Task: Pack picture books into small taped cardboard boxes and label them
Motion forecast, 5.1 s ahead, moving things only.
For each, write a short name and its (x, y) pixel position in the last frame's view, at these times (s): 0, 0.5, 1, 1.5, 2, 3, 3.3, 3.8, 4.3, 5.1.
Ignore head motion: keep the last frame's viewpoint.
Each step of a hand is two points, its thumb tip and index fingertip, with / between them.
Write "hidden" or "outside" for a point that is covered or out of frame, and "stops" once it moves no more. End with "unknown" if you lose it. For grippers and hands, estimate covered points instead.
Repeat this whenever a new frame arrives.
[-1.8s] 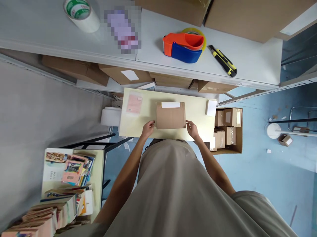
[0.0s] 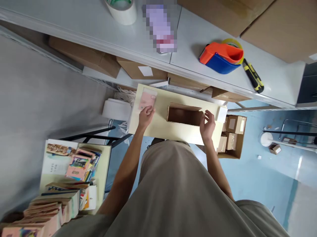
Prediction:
pink book in plastic sleeve: (148, 100) (148, 100) (149, 97) (184, 104) (220, 107) (194, 117) (190, 120) (187, 118) stops
left hand: (155, 109)/(153, 107) (144, 108)/(144, 103) unknown
right hand: (202, 115)/(202, 111) (150, 106)/(151, 105) (146, 106)/(149, 105) (189, 111)/(187, 107) (218, 112)/(214, 108) (206, 120)/(208, 117) (202, 117)/(204, 116) (197, 117)/(197, 117) (192, 116)/(194, 115) (192, 117)/(196, 108)

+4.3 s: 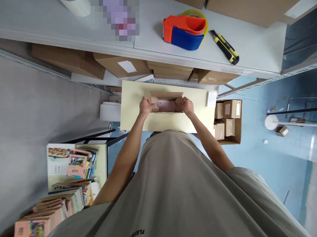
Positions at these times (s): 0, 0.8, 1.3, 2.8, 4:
orange and blue tape dispenser: (185, 31) (185, 31) (185, 31) (182, 35) (155, 116)
left hand: (155, 103)/(150, 101) (153, 105)/(150, 93) (154, 104)/(155, 103) (168, 68)/(173, 59) (148, 107)/(148, 109)
right hand: (179, 105)/(180, 103) (178, 105)/(181, 95) (181, 105)/(179, 105) (176, 50)/(185, 38) (153, 124)/(162, 117)

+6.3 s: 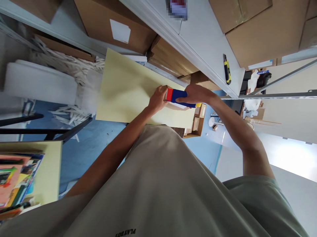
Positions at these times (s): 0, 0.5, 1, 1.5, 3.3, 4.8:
small cardboard box: (174, 105) (176, 105) (173, 103) (169, 104) (170, 103) (160, 92)
orange and blue tape dispenser: (181, 97) (184, 97) (193, 104) (203, 111) (192, 105) (178, 121)
left hand: (171, 101)/(169, 88) (165, 101)/(167, 96) (163, 104)/(165, 98) (161, 105)/(160, 98) (164, 99)/(159, 104) (178, 125)/(175, 125)
right hand: (173, 102)/(186, 101) (177, 102)/(188, 101) (188, 108)/(193, 109) (199, 111)/(205, 114) (188, 103)/(186, 109) (178, 127)/(174, 122)

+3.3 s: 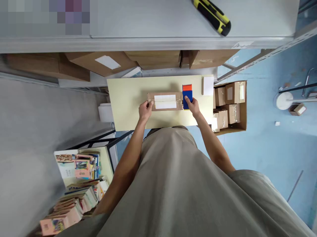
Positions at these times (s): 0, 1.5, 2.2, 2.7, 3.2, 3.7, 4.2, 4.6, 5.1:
small cardboard box: (165, 101) (147, 96) (147, 96) (147, 96) (147, 96) (147, 96) (150, 96) (153, 97) (154, 97)
orange and blue tape dispenser: (187, 96) (187, 117) (184, 117) (192, 105) (189, 99) (188, 98) (185, 106) (178, 114) (185, 97)
left hand: (153, 101)/(148, 108) (176, 126)/(175, 125) (174, 123)/(173, 124) (158, 113)/(157, 115) (156, 106)/(156, 107) (145, 102)/(144, 101) unknown
right hand: (176, 97)/(183, 103) (187, 126)/(184, 119) (185, 126)/(183, 116) (191, 113)/(195, 103) (186, 106)/(191, 96) (184, 105)/(189, 97) (184, 113)/(184, 106) (181, 119)/(178, 116) (186, 103)/(183, 98)

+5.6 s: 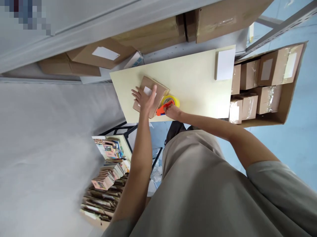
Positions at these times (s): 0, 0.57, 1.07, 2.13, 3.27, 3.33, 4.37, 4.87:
small cardboard box: (151, 96) (149, 96) (146, 97) (153, 99) (150, 107) (154, 104) (175, 100) (180, 90)
orange and blue tape dispenser: (168, 106) (194, 100) (174, 96) (188, 81) outside stops
left hand: (157, 89)/(138, 85) (162, 89)/(144, 79) (164, 101)/(156, 86) (170, 113)/(174, 100) (137, 84)/(131, 70) (140, 87)/(135, 76) (164, 102)/(167, 103) (170, 104)/(166, 99)
right hand: (169, 110)/(164, 107) (194, 106)/(192, 100) (177, 101)/(173, 98) (184, 91)/(185, 89) (113, 24)/outside (143, 61)/(153, 32) (193, 94)/(190, 99) unknown

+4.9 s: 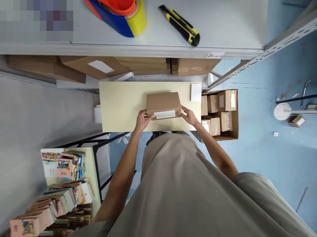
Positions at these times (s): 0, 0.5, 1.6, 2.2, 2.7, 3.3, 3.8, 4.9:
white label sheet: (196, 92) (196, 92) (197, 92) (198, 84) (198, 83) (215, 70) (182, 97) (83, 116)
left hand: (154, 115)/(151, 111) (153, 114)/(151, 101) (187, 98)/(187, 97) (193, 96)/(192, 87) (194, 96)/(193, 86) (199, 97)/(195, 87) (169, 111)/(169, 111) (84, 122)/(91, 123)

